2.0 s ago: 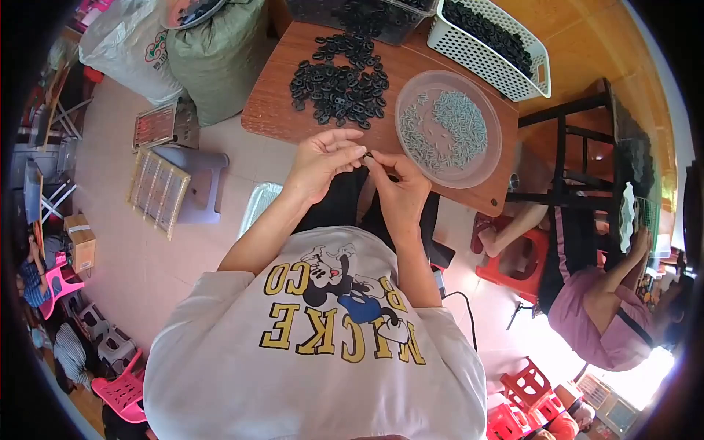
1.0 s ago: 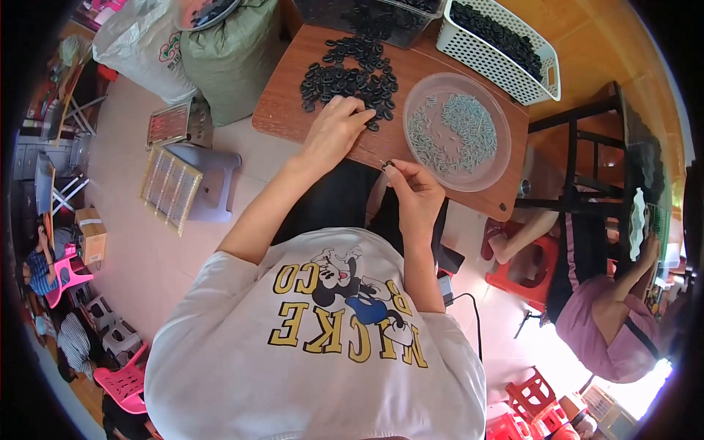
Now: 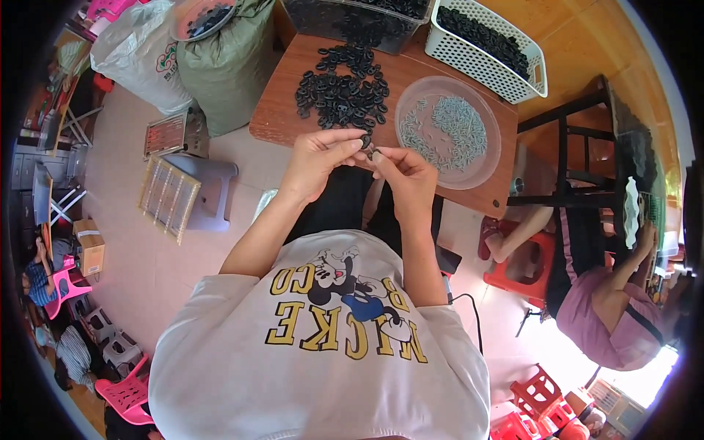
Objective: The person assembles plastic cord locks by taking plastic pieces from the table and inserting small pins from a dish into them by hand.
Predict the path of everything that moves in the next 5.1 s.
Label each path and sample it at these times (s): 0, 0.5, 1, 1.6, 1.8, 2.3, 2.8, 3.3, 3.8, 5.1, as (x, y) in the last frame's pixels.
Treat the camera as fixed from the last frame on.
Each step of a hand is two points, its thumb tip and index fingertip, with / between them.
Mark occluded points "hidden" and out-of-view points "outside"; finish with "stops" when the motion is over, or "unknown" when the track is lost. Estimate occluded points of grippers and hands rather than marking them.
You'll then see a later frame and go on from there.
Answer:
black plastic cord lock insert: (371, 154) (371, 156) (370, 155) (372, 157) (370, 159) (368, 163) (371, 165) (543, 31) hidden hidden
black plastic cord lock shell: (365, 140) (369, 146) (371, 148) (373, 151) (371, 154) (369, 160) (372, 163) (543, 28) hidden hidden
left hand: (355, 144)/(361, 133) (361, 152)/(369, 137) (363, 156)/(372, 140) (366, 167)/(372, 146) (363, 170)/(367, 149) (357, 170)/(365, 152) (361, 172)/(366, 155) (321, 155)/(328, 139) (312, 167)/(319, 157) (368, 174)/(373, 178)
right hand: (379, 156)/(377, 151) (379, 160)/(378, 152) (377, 161)/(378, 155) (375, 164)/(377, 142) (375, 167)/(377, 145) (373, 172)/(374, 152) (376, 173)/(376, 156) (543, 44)/(551, 34) (353, 129)/(356, 126) (382, 184)/(382, 173)

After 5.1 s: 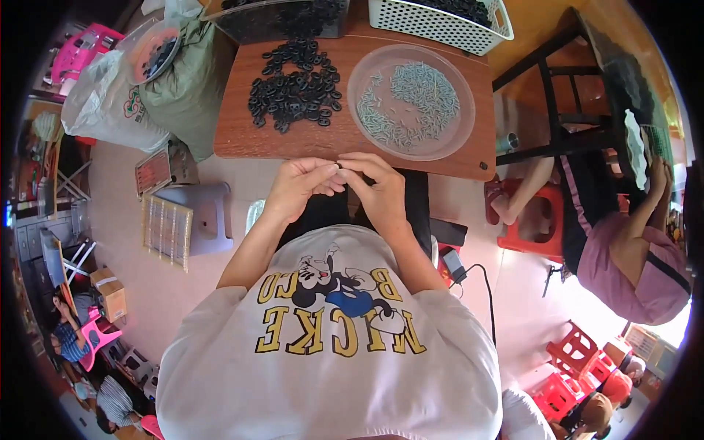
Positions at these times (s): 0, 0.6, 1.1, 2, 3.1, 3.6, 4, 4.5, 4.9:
black plastic cord lock insert: (339, 166) (379, 197) (379, 195) hidden hidden hidden hidden hidden (352, 145)
small metal pin: hidden hidden hidden (392, 120) (388, 137) hidden hidden hidden (334, 142)
left hand: (331, 166)/(339, 168) (388, 117)/(389, 111) (388, 117)/(392, 112) (386, 127)/(390, 121) (381, 140)/(384, 138) (372, 169)/(373, 160) (354, 150)/(357, 144) (320, 148)/(326, 141) (317, 146)/(321, 135)
right hand: (347, 173)/(345, 161) (384, 196)/(383, 193) (384, 196)/(383, 193) (399, 124)/(399, 123) (395, 143)/(397, 139) (382, 167)/(385, 164) (394, 149)/(397, 145) (414, 110)/(412, 103) (358, 148)/(354, 135)

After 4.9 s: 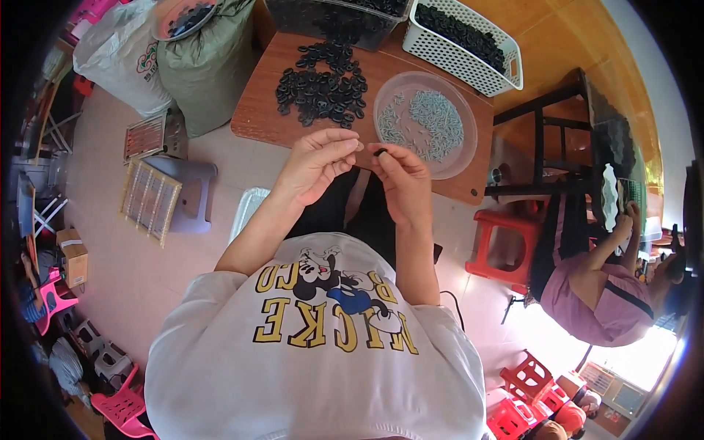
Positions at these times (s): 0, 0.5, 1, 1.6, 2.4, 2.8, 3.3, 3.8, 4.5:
black plastic cord lock insert: (378, 152) (362, 151) (359, 155) (356, 164) (382, 164) (379, 150) (359, 149) stops
black plastic cord lock shell: hidden hidden hidden hidden hidden (349, 115) (354, 133) (360, 144) (358, 150)
small metal pin: (364, 145) (359, 151) hidden hidden (379, 160) (376, 146) (359, 144) hidden hidden
left hand: (348, 144)/(353, 136) (349, 145)/(351, 136) (349, 154)/(352, 139) (347, 160)/(349, 142) (355, 117)/(360, 110) (341, 117)/(346, 109) (342, 135)/(345, 128) (349, 146)/(350, 138) (352, 162)/(353, 148)
right hand: (384, 156)/(382, 143) (367, 157)/(366, 145) (361, 160)/(361, 153) (359, 169)/(360, 163) (385, 169)/(386, 160) (383, 155)/(383, 146) (365, 151)/(364, 145) (365, 154)/(367, 143) (362, 161)/(364, 140)

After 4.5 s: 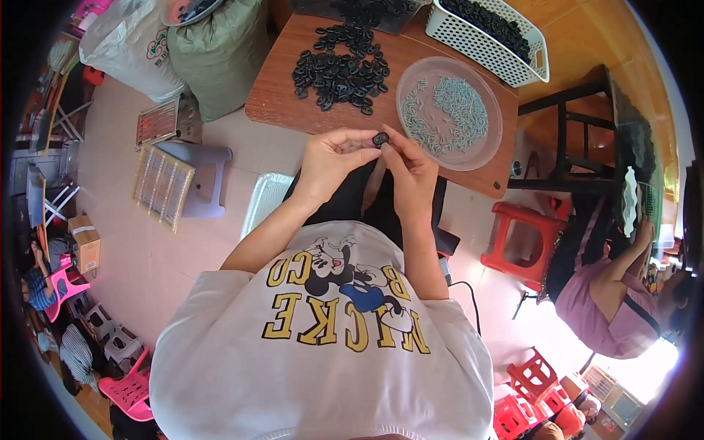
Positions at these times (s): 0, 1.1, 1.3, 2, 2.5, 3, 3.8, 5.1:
black plastic cord lock insert: (380, 142) (372, 147) (438, 91) hidden hidden hidden hidden hidden
black plastic cord lock shell: (381, 137) (372, 146) (438, 89) hidden hidden hidden hidden hidden
black plastic cord lock insert: hidden hidden hidden hidden (333, 80) (376, 175) (397, 190) (401, 159)
left hand: (374, 151)/(375, 135) (364, 152)/(368, 136) (330, 146)/(335, 134) (315, 178)/(321, 172) (308, 168)/(314, 161) (366, 136)/(371, 132) (446, 117)/(448, 114) (376, 146)/(381, 141)
right hand: (385, 149)/(388, 127) (375, 158)/(378, 141) (447, 105)/(451, 85) (305, 100)/(307, 93) (340, 77)/(333, 81) (381, 178)/(381, 169) (398, 195)/(399, 186) (404, 164)/(404, 150)

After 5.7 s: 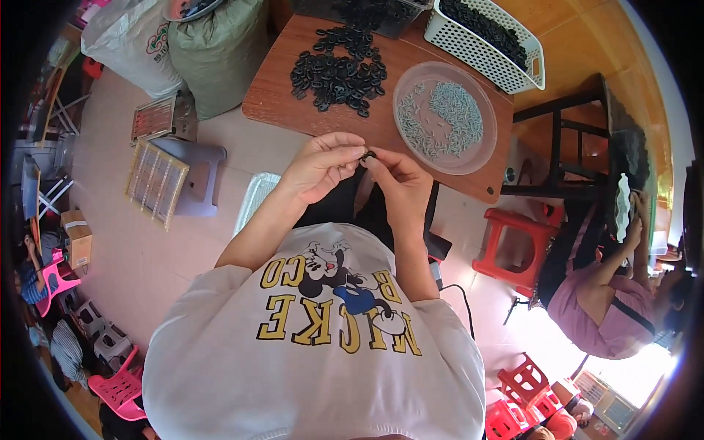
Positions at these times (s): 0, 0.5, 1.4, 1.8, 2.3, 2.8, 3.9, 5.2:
left hand: (353, 148)/(357, 142) (359, 160)/(362, 148) (354, 158)/(357, 136) (351, 156)/(355, 136) (350, 166)/(356, 141) (345, 161)/(349, 140) (354, 162)/(357, 142) (351, 129)/(361, 117)
right hand: (371, 161)/(373, 150) (373, 168)/(375, 161) (365, 170)/(368, 161) (366, 168)/(368, 162) (363, 173)/(365, 167) (361, 173)/(363, 167) (370, 174)/(370, 169) (385, 162)/(383, 154)

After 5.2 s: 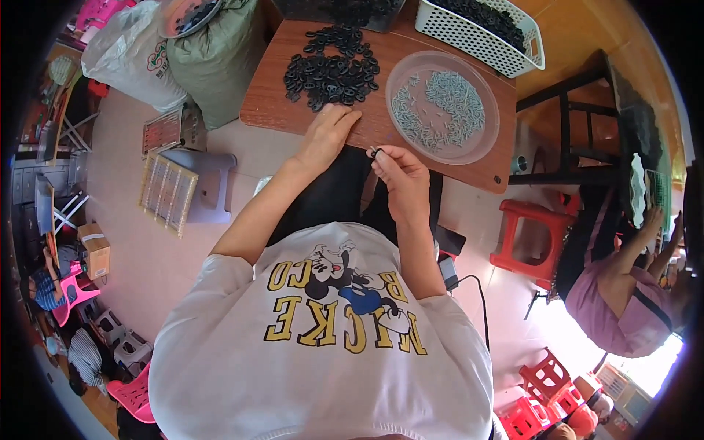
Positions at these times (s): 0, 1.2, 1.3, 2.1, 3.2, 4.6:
black plastic cord lock insert: (372, 153) (358, 148) (358, 148) (351, 151) (349, 153) outside
black plastic cord lock shell: hidden (341, 137) (341, 137) (350, 141) (350, 150) outside
small metal pin: (372, 147) (356, 139) (356, 139) hidden hidden hidden
left hand: (347, 127)/(356, 114) (329, 137)/(337, 127) (329, 138)/(337, 128) (340, 148)/(344, 135) (341, 164)/(344, 144) (300, 153)/(296, 131)
right hand: (381, 157)/(379, 148) (365, 146)/(364, 141) (365, 147)/(364, 141) (358, 154)/(358, 151) (355, 162)/(355, 143) (523, 8)/(532, 2)

